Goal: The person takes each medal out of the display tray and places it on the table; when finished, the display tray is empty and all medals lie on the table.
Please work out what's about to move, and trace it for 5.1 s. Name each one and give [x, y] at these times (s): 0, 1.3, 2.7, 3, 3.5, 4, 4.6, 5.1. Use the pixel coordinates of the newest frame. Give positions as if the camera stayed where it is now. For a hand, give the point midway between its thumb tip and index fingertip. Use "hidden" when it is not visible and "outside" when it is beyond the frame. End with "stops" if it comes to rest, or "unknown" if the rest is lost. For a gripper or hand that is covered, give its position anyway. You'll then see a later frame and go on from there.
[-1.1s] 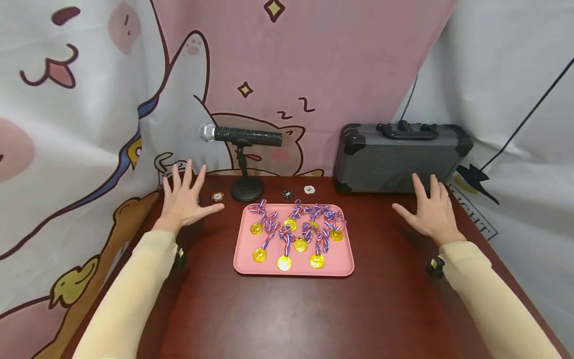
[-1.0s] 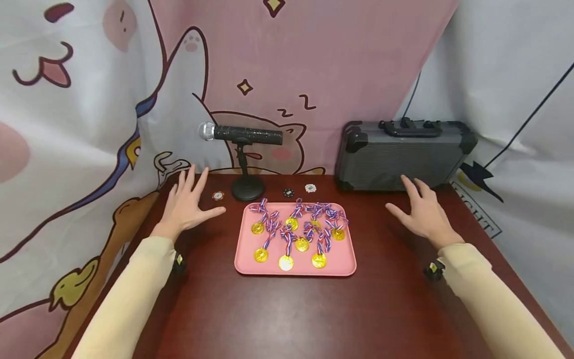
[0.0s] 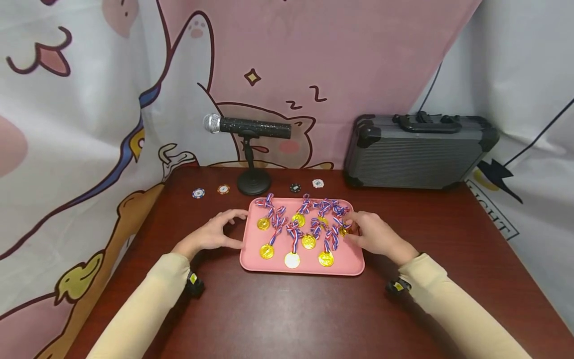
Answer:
gold medal with striped ribbon: [343, 230] [358, 216] [368, 213] stops
gold medal with striped ribbon: [323, 222] [323, 222] [323, 222] [323, 222] [323, 222] [323, 220] [326, 220] [346, 199]
right hand: [350, 231] [362, 214] [375, 210] [371, 204] [333, 212] [325, 220] [331, 222] [354, 197]

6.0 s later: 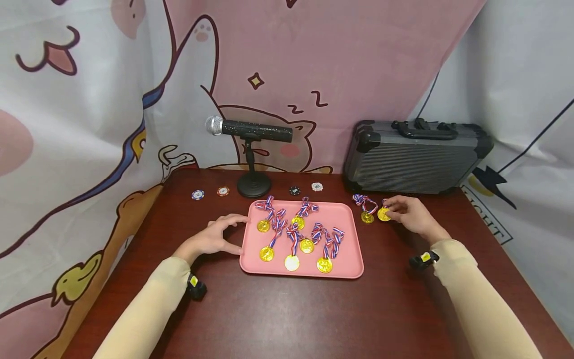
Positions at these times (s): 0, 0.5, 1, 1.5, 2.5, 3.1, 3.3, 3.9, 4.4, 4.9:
gold medal with striped ribbon: [324, 265] [324, 265] [324, 265] [324, 265] [339, 253] [394, 198] [404, 192] [398, 218] stops
right hand: [392, 209] [388, 214] [373, 219] [332, 258] [344, 253] [404, 194] [415, 188] [408, 214] [410, 216] [393, 208]

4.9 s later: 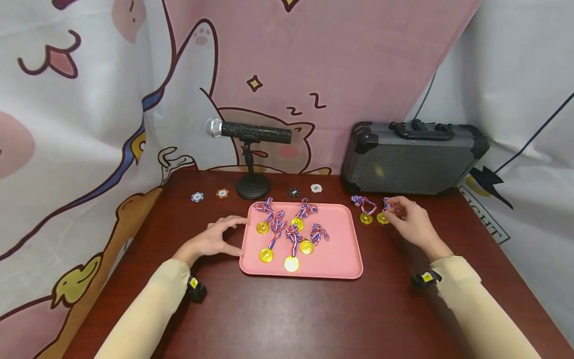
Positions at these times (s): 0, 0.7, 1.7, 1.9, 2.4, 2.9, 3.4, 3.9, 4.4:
gold medal with striped ribbon: [307, 246] [307, 246] [340, 228] [359, 216] [420, 189] [421, 214] [417, 223] stops
right hand: [392, 209] [313, 242] [346, 227] [366, 213] [429, 186] [430, 212] [424, 222] [418, 213] [341, 218]

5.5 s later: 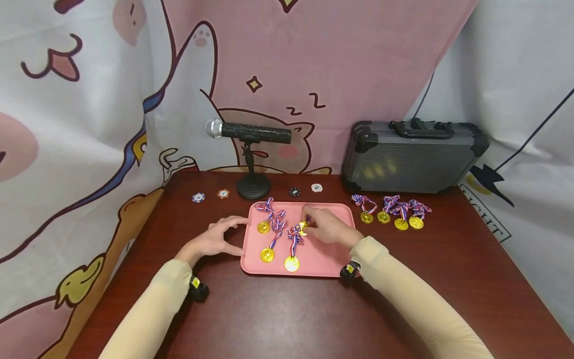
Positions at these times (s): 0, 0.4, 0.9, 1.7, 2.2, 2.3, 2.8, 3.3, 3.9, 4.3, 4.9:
gold medal with striped ribbon: [303, 228] [328, 217] [368, 214] [368, 241] stops
gold medal with striped ribbon: [292, 263] [292, 263] [292, 263] [292, 263] [292, 263] [292, 263] [292, 263] [296, 265] [320, 248] [353, 218] [397, 218]
right hand: [310, 227] [335, 213] [376, 210] [374, 236] [374, 225] [364, 225] [301, 260] [301, 267] [322, 249] [358, 218] [403, 216]

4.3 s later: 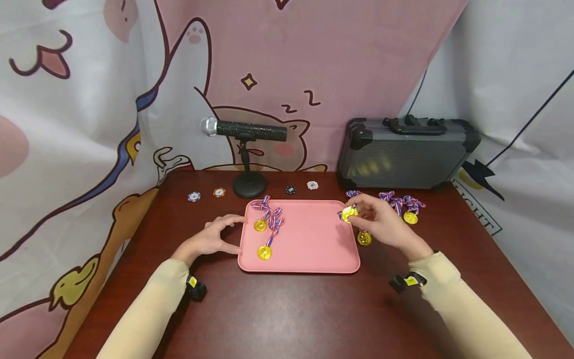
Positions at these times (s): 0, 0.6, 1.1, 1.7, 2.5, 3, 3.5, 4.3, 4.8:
gold medal with striped ribbon: [349, 214] [392, 214] [384, 236] [381, 241] stops
gold medal with striped ribbon: [265, 252] [265, 252] [265, 252] [265, 252] [265, 252] [265, 252] [266, 254] [274, 255] [293, 237]
right hand: [354, 214] [397, 212] [390, 233] [391, 229] [318, 234] [274, 252] [270, 261] [276, 261] [295, 237]

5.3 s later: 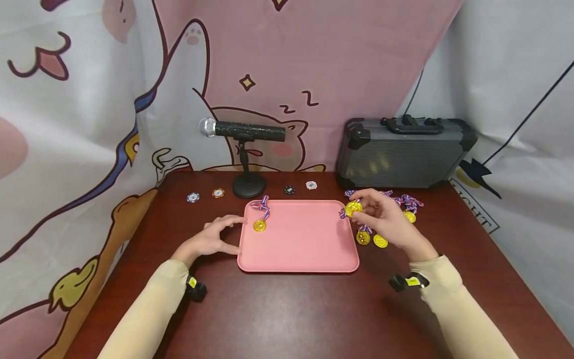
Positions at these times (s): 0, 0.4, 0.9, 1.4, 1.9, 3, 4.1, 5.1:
gold medal with striped ribbon: [353, 209] [399, 203] [397, 234] [396, 240] [397, 245] stops
gold medal with striped ribbon: [259, 225] [259, 225] [259, 225] [259, 225] [259, 225] [260, 226] [279, 228] [397, 198]
right hand: [359, 208] [405, 200] [406, 230] [403, 237] [385, 221] [267, 223] [283, 229] [406, 195]

